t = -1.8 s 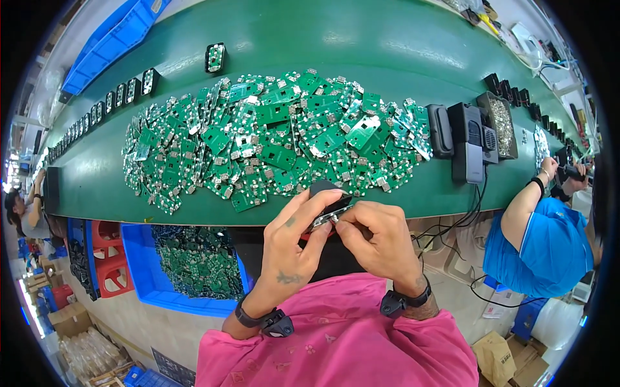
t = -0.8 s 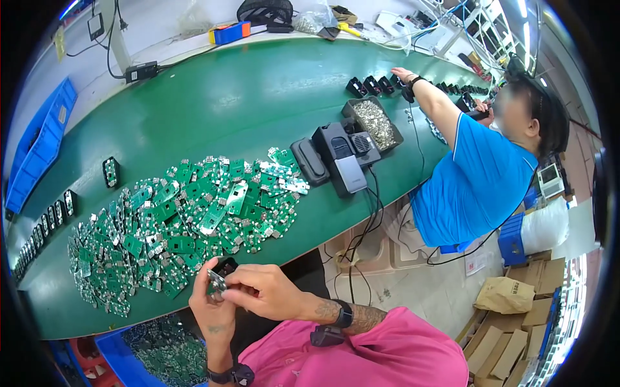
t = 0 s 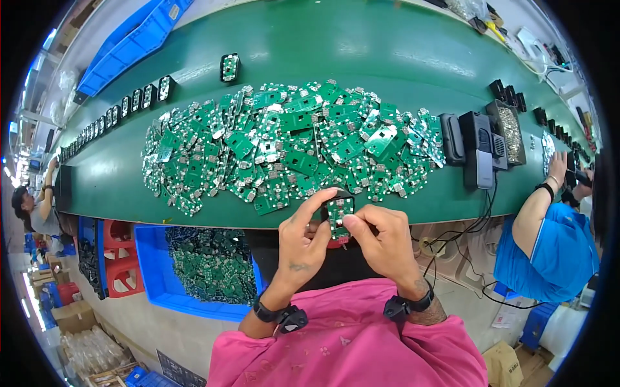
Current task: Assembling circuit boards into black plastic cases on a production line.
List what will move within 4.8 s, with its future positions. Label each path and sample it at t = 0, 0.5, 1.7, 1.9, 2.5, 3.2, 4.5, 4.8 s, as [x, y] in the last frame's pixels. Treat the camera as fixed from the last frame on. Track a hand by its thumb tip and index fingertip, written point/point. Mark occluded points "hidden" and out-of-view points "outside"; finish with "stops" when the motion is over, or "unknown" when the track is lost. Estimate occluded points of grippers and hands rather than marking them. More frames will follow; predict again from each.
black plastic case: [338, 205] [337, 205] [197, 74] [184, 84] [169, 82] stops
green circuit board: [339, 218] [336, 211] [197, 72] [184, 84] [168, 80] stops
black plastic case: [498, 89] [498, 89] [498, 89] [498, 89] [492, 93] [493, 87] [321, 217] [328, 210]
left hand: [325, 222]/[328, 188] [330, 213]/[330, 192] [192, 73]/[196, 61] [177, 85]/[180, 71] [280, 207]/[278, 191] [331, 206]/[332, 190] [345, 233]/[318, 189] [335, 236]/[341, 213]
right hand: [348, 219]/[355, 227] [343, 213]/[346, 193] [380, 217]/[377, 205] [436, 172]/[436, 163] [497, 97]/[496, 76] [498, 76]/[497, 75] [351, 229]/[347, 219] [358, 202]/[355, 184]

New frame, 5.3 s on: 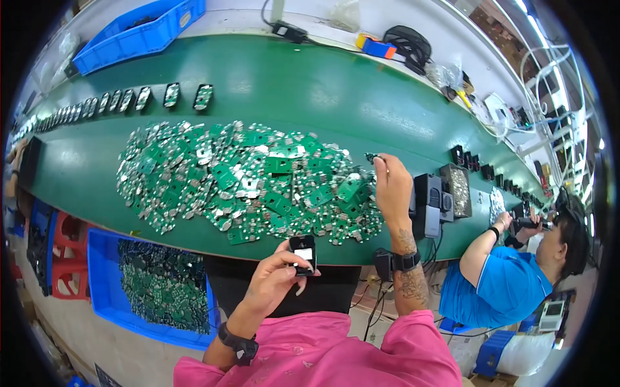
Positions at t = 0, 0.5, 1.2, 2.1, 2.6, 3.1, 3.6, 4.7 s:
black plastic case: [302, 254] [296, 247] [292, 245] [311, 244] [298, 238] [297, 239] [290, 240] [303, 242]
green circuit board: [373, 158] [334, 249] [308, 264] [306, 254] [301, 253] [299, 258] [293, 248] [302, 256]
left hand: [292, 273]/[301, 267] [288, 255]/[297, 259] [301, 266]/[308, 261] [313, 263]/[309, 233] [294, 260]/[297, 235] [292, 264]/[298, 240] [287, 256]/[279, 228] [294, 253]/[303, 227]
right hand: [379, 160]/[378, 156] [346, 239]/[335, 235] [314, 266]/[314, 253] [310, 260]/[309, 254] [310, 264]/[312, 261] [307, 266]/[310, 265] [309, 253]/[315, 250] [311, 265]/[317, 268]

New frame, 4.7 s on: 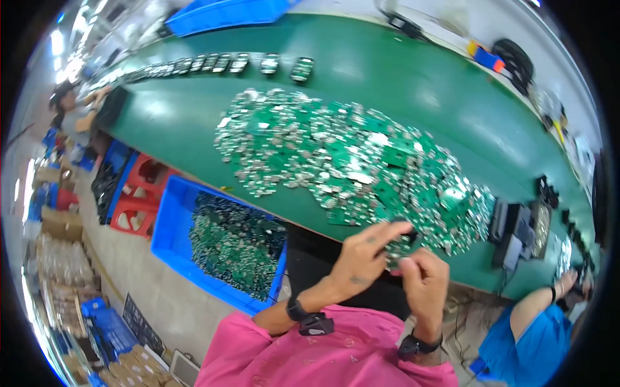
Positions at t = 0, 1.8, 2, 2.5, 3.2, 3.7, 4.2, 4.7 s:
black plastic case: [405, 238] [388, 117] [375, 88] [346, 76] stops
green circuit board: [397, 252] [389, 117] [375, 88] [346, 75] stops
black plastic case: [542, 186] [542, 186] [542, 186] [542, 186] [548, 186] [547, 188] [483, 182] [371, 250]
left hand: [389, 247]/[407, 223] [327, 180]/[316, 153] [322, 193]/[310, 176] [315, 193]/[312, 187] [322, 187]/[313, 184] [324, 193]/[317, 191] [379, 243]/[373, 206] [386, 268]/[389, 240]
right hand: [401, 263]/[405, 268] [387, 125]/[387, 111] [376, 86]/[379, 81] [377, 87]/[387, 87] [524, 166]/[527, 160] [528, 172]/[533, 167] [453, 200]/[465, 177] [382, 268]/[386, 271]

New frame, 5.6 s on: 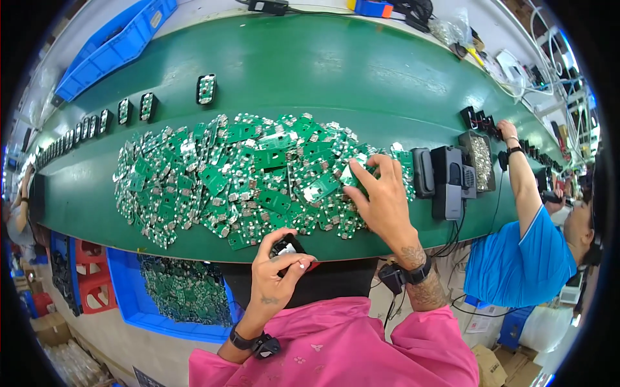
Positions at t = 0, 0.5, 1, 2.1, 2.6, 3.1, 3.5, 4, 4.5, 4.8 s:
black plastic case: [288, 253] [293, 245] [305, 251] [319, 251] [310, 246] [312, 252] [310, 249] [308, 246] [309, 246] [318, 246]
green circuit board: [355, 169] [341, 250] [316, 257] [322, 262] [322, 250] [323, 262] [321, 260] [319, 257] [318, 250] [323, 250]
left hand: [307, 262]/[308, 258] [309, 257]/[317, 240] [316, 261]/[308, 225] [324, 271]/[321, 232] [321, 265]/[312, 227] [310, 271]/[317, 235] [310, 270]/[323, 235] [312, 271]/[325, 234] [305, 266]/[292, 227] [311, 266]/[298, 227]
right hand: [355, 187]/[357, 163] [363, 240]/[361, 236] [330, 248]/[330, 251] [321, 269]/[314, 262] [331, 261]/[330, 254] [333, 271]/[338, 271] [334, 269]/[336, 268] [332, 266]/[336, 266] [322, 251]/[325, 250] [320, 257]/[320, 254]

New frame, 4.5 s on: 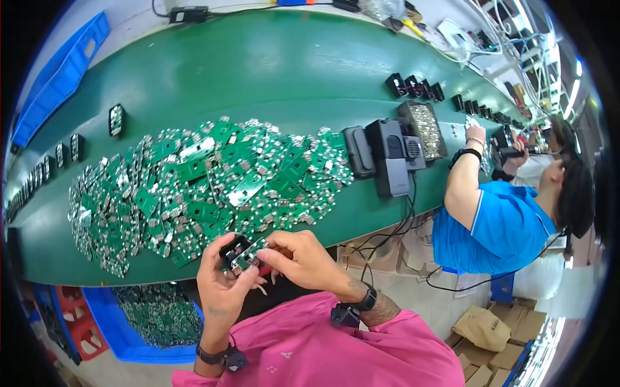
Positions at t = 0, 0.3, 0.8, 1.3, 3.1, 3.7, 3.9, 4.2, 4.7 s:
black plastic case: [235, 253] [244, 251] [248, 252] [237, 253] [120, 121] stops
green circuit board: [249, 255] [257, 255] [248, 268] [236, 260] [118, 120] stops
black plastic case: [396, 85] [396, 85] [396, 85] [396, 85] hidden [274, 207] [265, 253] [254, 267] [239, 262]
green circuit board: hidden hidden hidden hidden hidden hidden hidden [288, 179] [321, 214]
left hand: [250, 271]/[230, 235] [258, 270]/[236, 233] [238, 263]/[231, 234] [246, 262]/[240, 231] [185, 243]/[173, 237] [293, 264]/[254, 212] [282, 274]/[260, 227] [270, 280]/[251, 235] [267, 271]/[264, 248]
right hand: [262, 254]/[267, 252] [260, 261]/[260, 258] [250, 276]/[263, 277] [261, 256]/[273, 259] [349, 64]/[345, 44] [293, 217]/[287, 168] [293, 212]/[290, 176] [297, 194]/[287, 170] [327, 202]/[316, 187]

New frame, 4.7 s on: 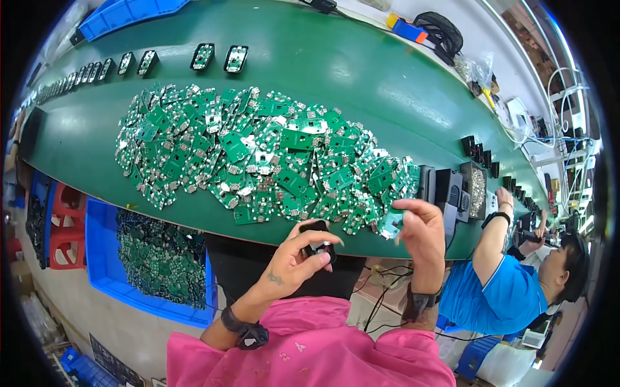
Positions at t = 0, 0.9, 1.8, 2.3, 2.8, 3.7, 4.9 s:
green circuit board: [390, 225] [321, 249] stops
left hand: [327, 258]/[332, 237] [320, 260]/[316, 219] [315, 254]/[318, 223] [317, 257]/[329, 227] [319, 255]/[335, 228] [318, 263]/[318, 222] [306, 248]/[317, 213]
right hand: [401, 217]/[394, 201] [330, 244]/[332, 248] [334, 256]/[335, 253] [334, 261]/[337, 259] [337, 260]/[338, 258] [334, 247]/[336, 246] [329, 246]/[335, 258]

